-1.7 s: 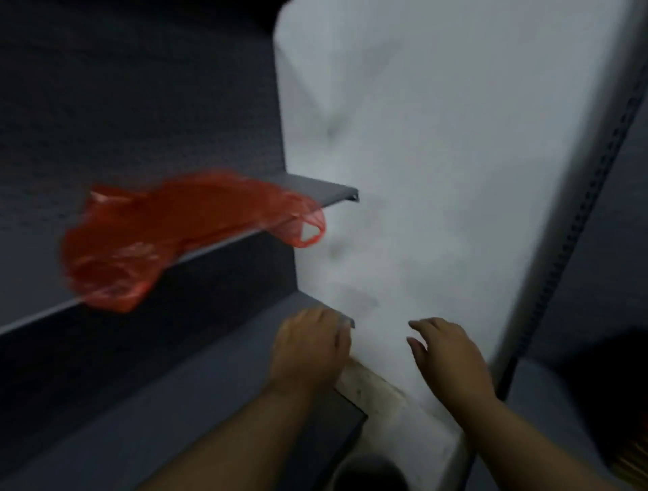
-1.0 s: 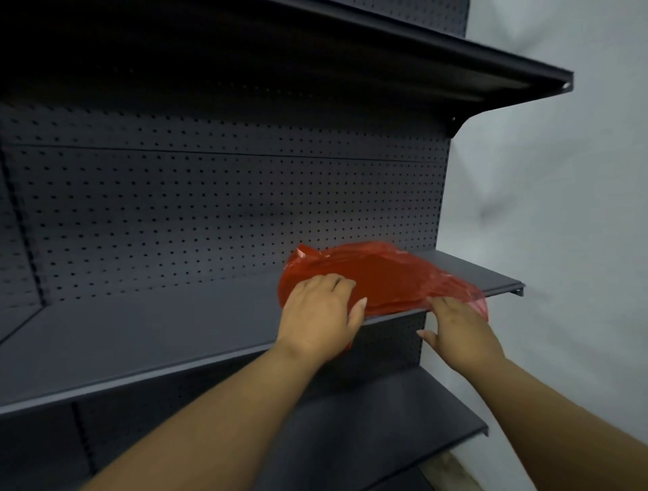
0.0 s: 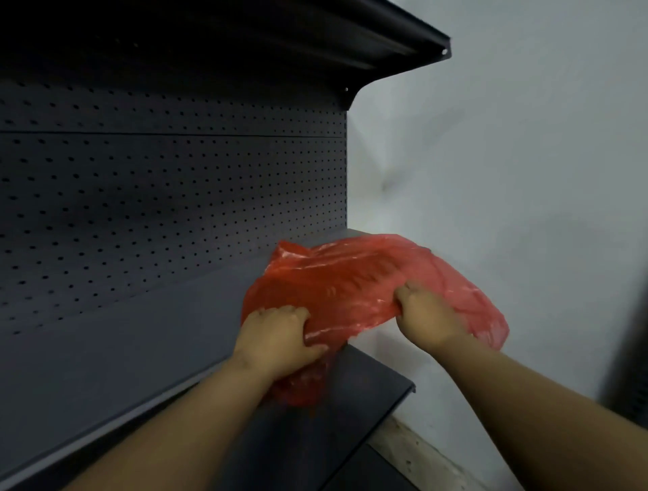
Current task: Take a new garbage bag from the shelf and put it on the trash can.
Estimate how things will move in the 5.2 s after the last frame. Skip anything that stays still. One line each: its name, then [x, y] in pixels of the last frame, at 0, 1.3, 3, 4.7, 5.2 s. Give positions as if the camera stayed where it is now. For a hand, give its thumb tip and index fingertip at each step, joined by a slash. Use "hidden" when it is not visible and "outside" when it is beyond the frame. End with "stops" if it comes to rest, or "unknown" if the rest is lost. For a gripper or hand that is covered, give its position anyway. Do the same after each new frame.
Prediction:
red plastic garbage bag: [359, 289] outside outside outside outside
left hand: [328, 342]/[308, 318] outside outside outside unknown
right hand: [403, 304]/[396, 302] outside outside outside outside

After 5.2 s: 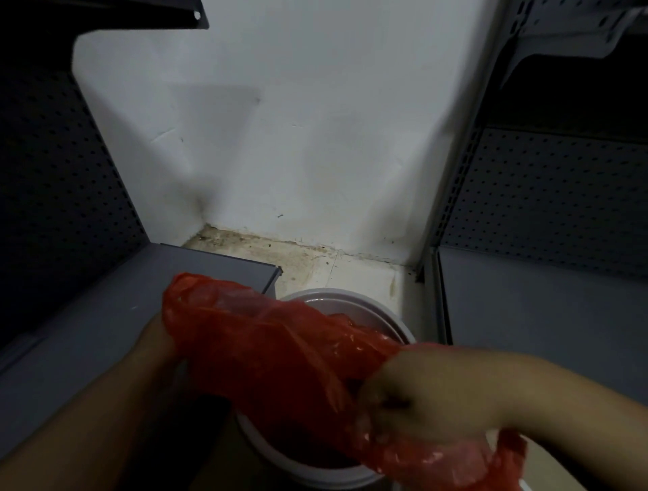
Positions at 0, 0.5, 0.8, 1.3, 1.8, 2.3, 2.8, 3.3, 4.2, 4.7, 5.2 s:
red plastic garbage bag: [309, 375] [323, 358] [325, 347] [323, 344] [328, 350] [330, 357] [338, 372] [336, 375] [333, 396] [332, 408] [339, 397]
right hand: [361, 420]/[360, 422] [353, 359]/[353, 311] [340, 333]/[348, 287] [342, 308]/[355, 279] [374, 321]/[363, 319] [384, 315]/[386, 296] [404, 390]/[390, 351] [363, 433]/[361, 427] [383, 482]/[383, 477] [404, 412]/[425, 428] [397, 319]/[400, 311]

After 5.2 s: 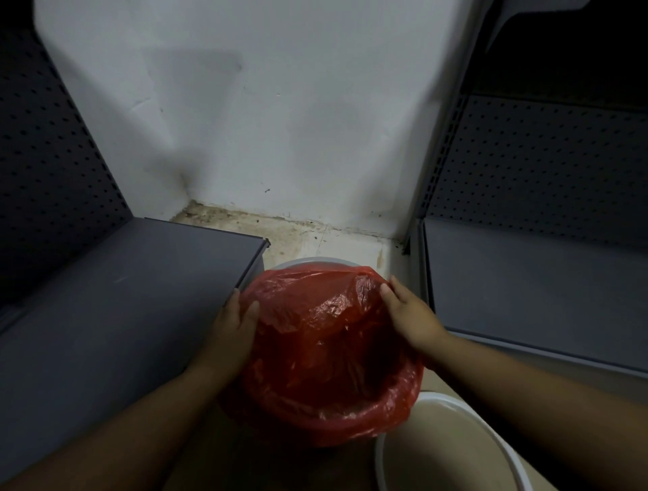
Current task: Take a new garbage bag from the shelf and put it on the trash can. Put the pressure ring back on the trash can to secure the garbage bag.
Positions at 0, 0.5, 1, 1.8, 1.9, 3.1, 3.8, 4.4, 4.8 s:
white plastic pressure ring: [451, 464] [451, 464] [451, 464] [451, 464] [451, 464] [445, 471] [439, 474] [495, 472] [495, 430]
left hand: [258, 298]/[241, 283] [290, 283]/[280, 265] [282, 262]/[286, 269] [269, 275]/[274, 266] [270, 285]/[276, 270] [240, 248]/[249, 251] [254, 261]/[249, 264] [257, 267]/[261, 271] [251, 261]/[257, 267]
right hand: [380, 281]/[384, 275] [345, 280]/[348, 264] [338, 258]/[338, 261] [382, 259]/[370, 254] [379, 265]/[367, 260] [426, 394]/[425, 379] [412, 396]/[409, 389] [455, 379]/[438, 376] [452, 326]/[433, 316]

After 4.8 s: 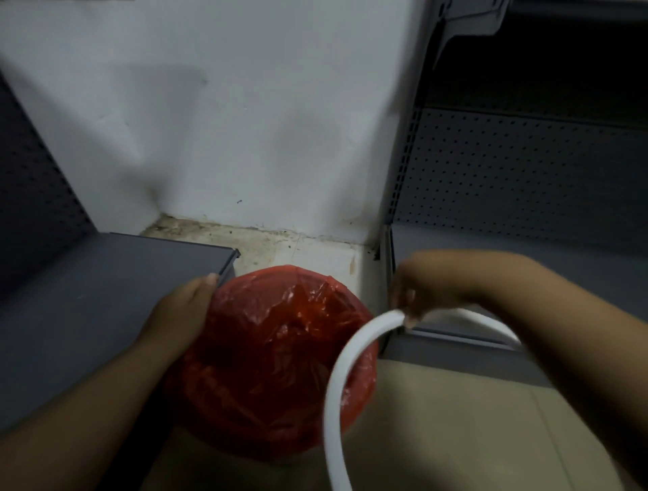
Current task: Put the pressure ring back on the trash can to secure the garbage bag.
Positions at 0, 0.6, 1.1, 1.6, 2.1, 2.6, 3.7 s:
white plastic pressure ring: [446, 420] [268, 339] [270, 354] [270, 346] [273, 337] stops
left hand: [211, 271]/[220, 277] [178, 265]/[209, 266] [208, 289]/[215, 275] [204, 290]/[216, 277] [247, 280]/[244, 263] [256, 285]/[252, 268] [234, 287]/[234, 271]
right hand: [403, 323]/[388, 315] [342, 271]/[352, 280] [330, 269]/[329, 266] [327, 272]/[325, 263] [295, 282]/[303, 257] [290, 293]/[297, 268] [320, 289]/[330, 265]

